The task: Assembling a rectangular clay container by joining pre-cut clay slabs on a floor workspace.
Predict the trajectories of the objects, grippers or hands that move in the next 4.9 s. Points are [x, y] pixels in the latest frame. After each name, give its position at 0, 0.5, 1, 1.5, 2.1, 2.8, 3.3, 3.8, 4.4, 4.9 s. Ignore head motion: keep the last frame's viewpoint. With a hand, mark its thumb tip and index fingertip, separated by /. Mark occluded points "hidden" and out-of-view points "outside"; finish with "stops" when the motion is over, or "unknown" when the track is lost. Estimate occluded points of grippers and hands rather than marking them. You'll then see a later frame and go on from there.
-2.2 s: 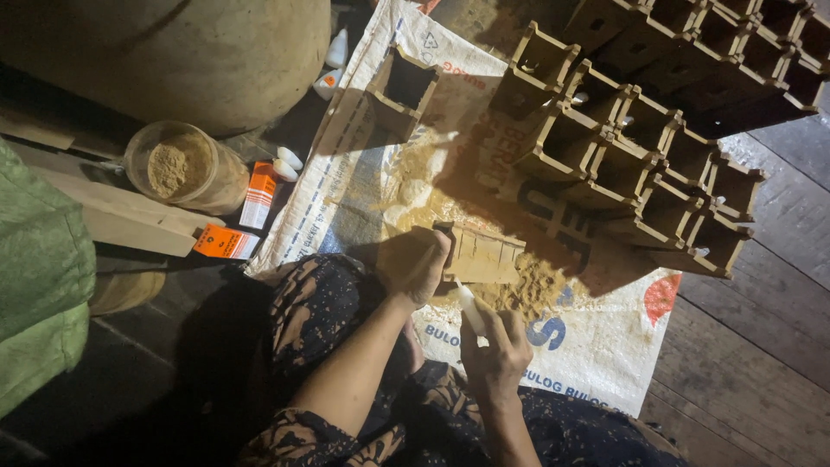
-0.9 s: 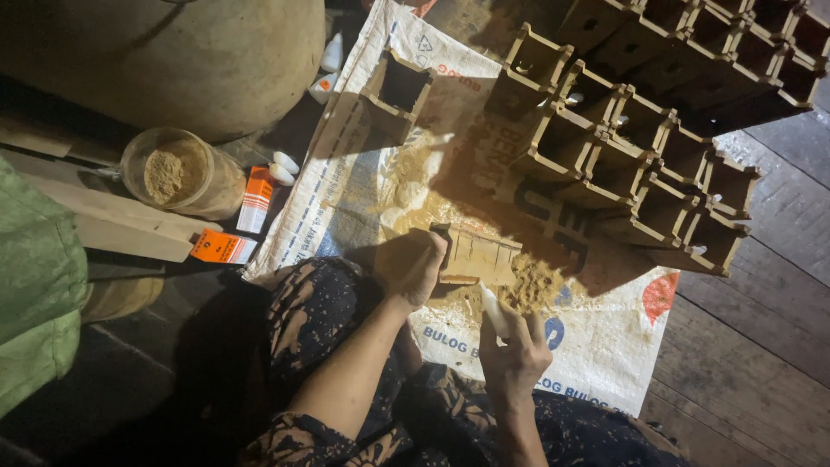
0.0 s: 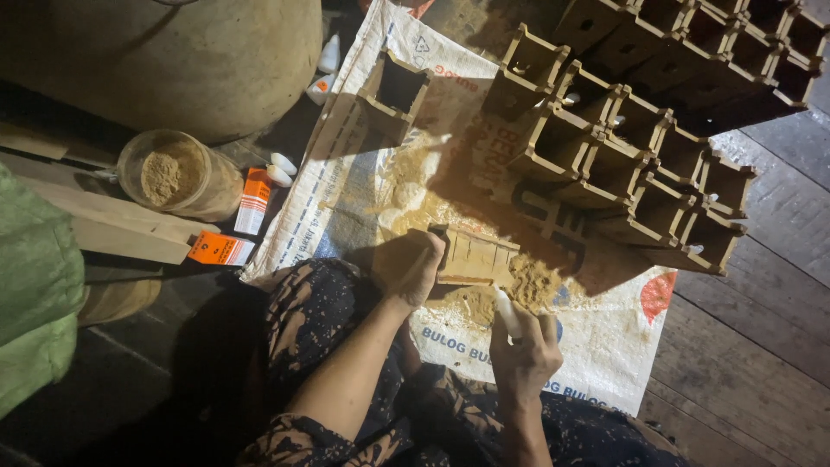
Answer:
brown rectangular slab container: [475, 257] [474, 257] [473, 259] [453, 235] [432, 220] [461, 297] [475, 313] [472, 301] [437, 226] [455, 225]
small white glue bottle: [507, 315] [515, 315] [529, 312] [581, 327] [593, 332] [591, 325] stops
left hand: [437, 236]/[446, 261] [435, 235]/[446, 265] [434, 233]/[438, 263] [445, 259]/[457, 243] [436, 256]/[422, 255] [413, 250]/[430, 260] [417, 264]/[480, 291] [459, 315]/[427, 308] [416, 222]/[397, 219] [448, 214]/[437, 213]
right hand: [503, 308]/[512, 305] [511, 308]/[521, 306] [522, 307]/[536, 309] [569, 324]/[583, 321] [583, 326]/[598, 331] [512, 325]/[530, 306] [507, 336]/[509, 332] [515, 308]/[499, 315] [492, 284]/[507, 260] [510, 278]/[528, 254]

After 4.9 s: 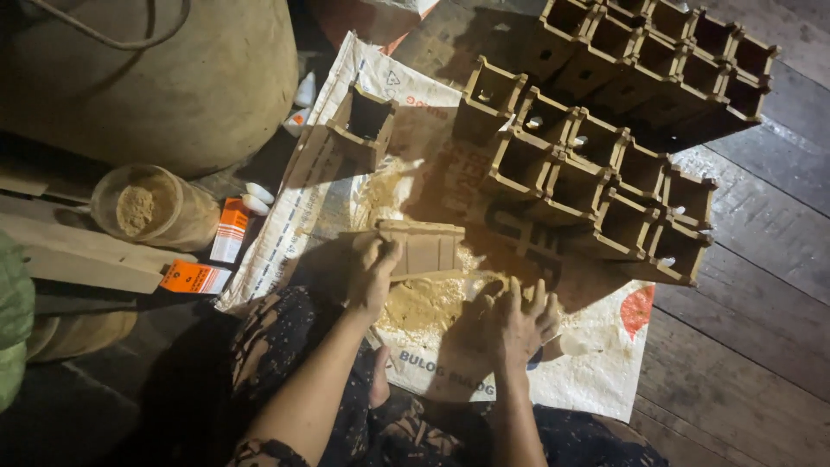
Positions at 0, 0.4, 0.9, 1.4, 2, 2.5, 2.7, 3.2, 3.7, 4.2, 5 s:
brown rectangular slab container: [421, 250] [438, 263] [449, 281] [450, 282] [452, 284] [455, 287] [453, 286] [449, 276] [446, 274] [446, 276] [454, 281]
left hand: [412, 240]/[405, 239] [416, 253]/[407, 273] [421, 263]/[412, 287] [425, 270]/[420, 293] [427, 270]/[421, 294] [428, 273]/[427, 294] [428, 271]/[423, 292] [426, 267]/[417, 292] [418, 264]/[419, 278] [421, 264]/[420, 282] [420, 266]/[440, 286]
right hand: [488, 301]/[504, 276] [497, 304]/[500, 302] [472, 313]/[480, 305] [467, 314]/[480, 303] [470, 310]/[478, 306] [459, 312]/[480, 305] [461, 322]/[481, 307] [496, 314]/[501, 315] [448, 314]/[452, 300] [443, 317]/[451, 301] [475, 307]/[480, 313]

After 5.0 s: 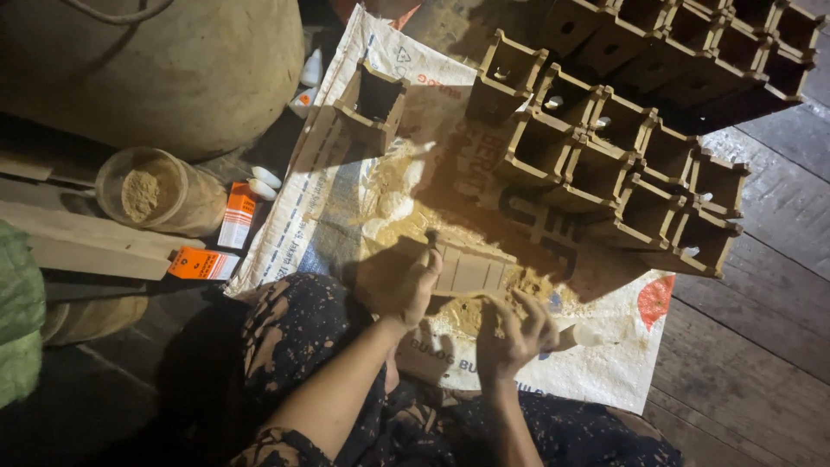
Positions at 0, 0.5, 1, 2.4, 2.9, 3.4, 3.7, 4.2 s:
left hand: [433, 252]/[453, 272] [432, 250]/[431, 262] [431, 250]/[443, 232] [436, 255]/[448, 273] [426, 255]/[466, 252] [420, 240]/[419, 276] [424, 248]/[459, 277] [424, 254]/[448, 248]
right hand: [489, 294]/[494, 299] [464, 304]/[480, 288] [450, 306]/[469, 287] [445, 303]/[446, 294] [440, 309]/[446, 297] [499, 316]/[501, 307] [491, 296]/[500, 303] [435, 306]/[439, 293]

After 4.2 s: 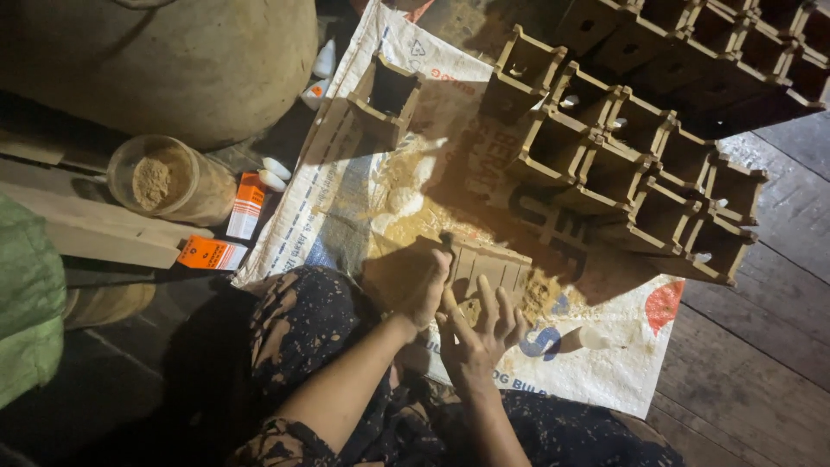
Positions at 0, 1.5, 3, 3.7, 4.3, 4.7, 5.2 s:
brown rectangular slab container: [486, 271] [483, 262] [474, 267] [476, 265] [470, 256] [482, 265] [483, 267]
left hand: [434, 251]/[457, 245] [407, 239]/[404, 266] [431, 246]/[452, 256] [428, 248]/[450, 250] [426, 249]/[439, 265] [430, 245]/[441, 277] [434, 249]/[443, 253]
right hand: [443, 304]/[447, 291] [461, 312]/[462, 302] [504, 312]/[523, 294] [453, 316]/[458, 293] [504, 308]/[501, 308] [503, 301]/[509, 306] [448, 300]/[456, 286]

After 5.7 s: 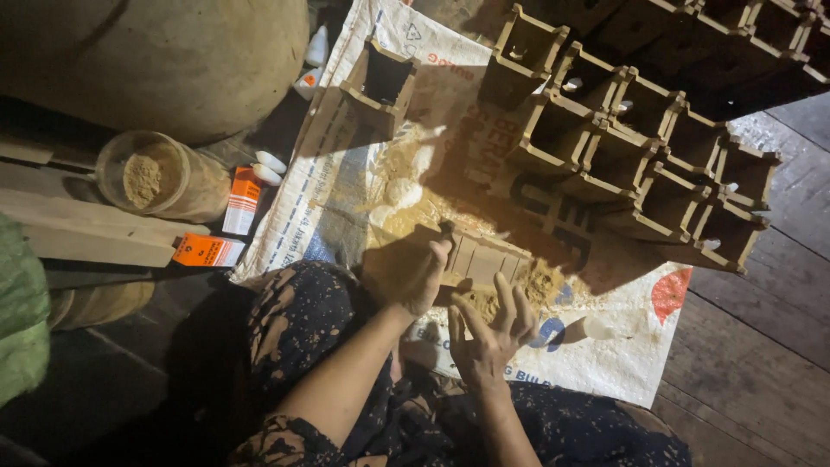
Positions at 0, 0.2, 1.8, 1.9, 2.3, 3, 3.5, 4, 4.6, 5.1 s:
left hand: [432, 243]/[455, 229] [434, 243]/[471, 243] [416, 243]/[426, 254] [388, 249]/[428, 226] [429, 260]/[458, 253] [448, 259]/[461, 273] [455, 256]/[459, 283] [440, 233]/[429, 265] [428, 229]/[432, 247] [433, 235]/[447, 243]
right hand: [455, 299]/[460, 288] [445, 301]/[454, 286] [512, 301]/[517, 293] [510, 304]/[515, 297] [514, 303]/[513, 304] [457, 298]/[447, 289] [446, 302]/[444, 292] [481, 300]/[484, 296] [519, 305]/[518, 303] [497, 309]/[503, 304]

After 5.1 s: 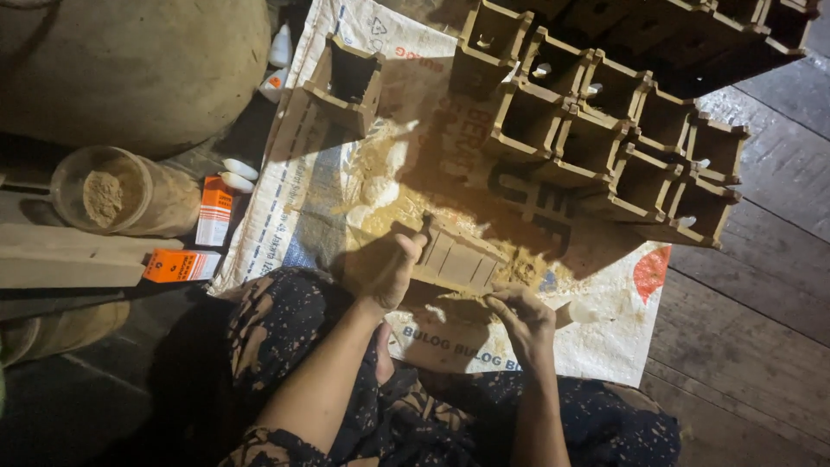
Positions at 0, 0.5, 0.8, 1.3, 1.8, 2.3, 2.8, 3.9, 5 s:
small white glue bottle: [582, 311] [582, 311] [582, 311] [582, 311] [582, 311] [582, 311] [582, 311] [582, 311] [584, 293]
left hand: [411, 231]/[427, 239] [410, 233]/[436, 234] [413, 231]/[447, 230] [410, 237]/[430, 250] [420, 246]/[428, 267] [417, 243]/[429, 260] [406, 238]/[436, 235] [414, 239]/[419, 266] [413, 238]/[425, 262]
right hand: [481, 301]/[488, 296] [483, 296]/[498, 284] [505, 296]/[506, 286] [491, 302]/[492, 296] [486, 296]/[495, 283] [497, 289]/[506, 276] [499, 291]/[500, 294] [519, 289]/[523, 286] [566, 292]/[590, 293]

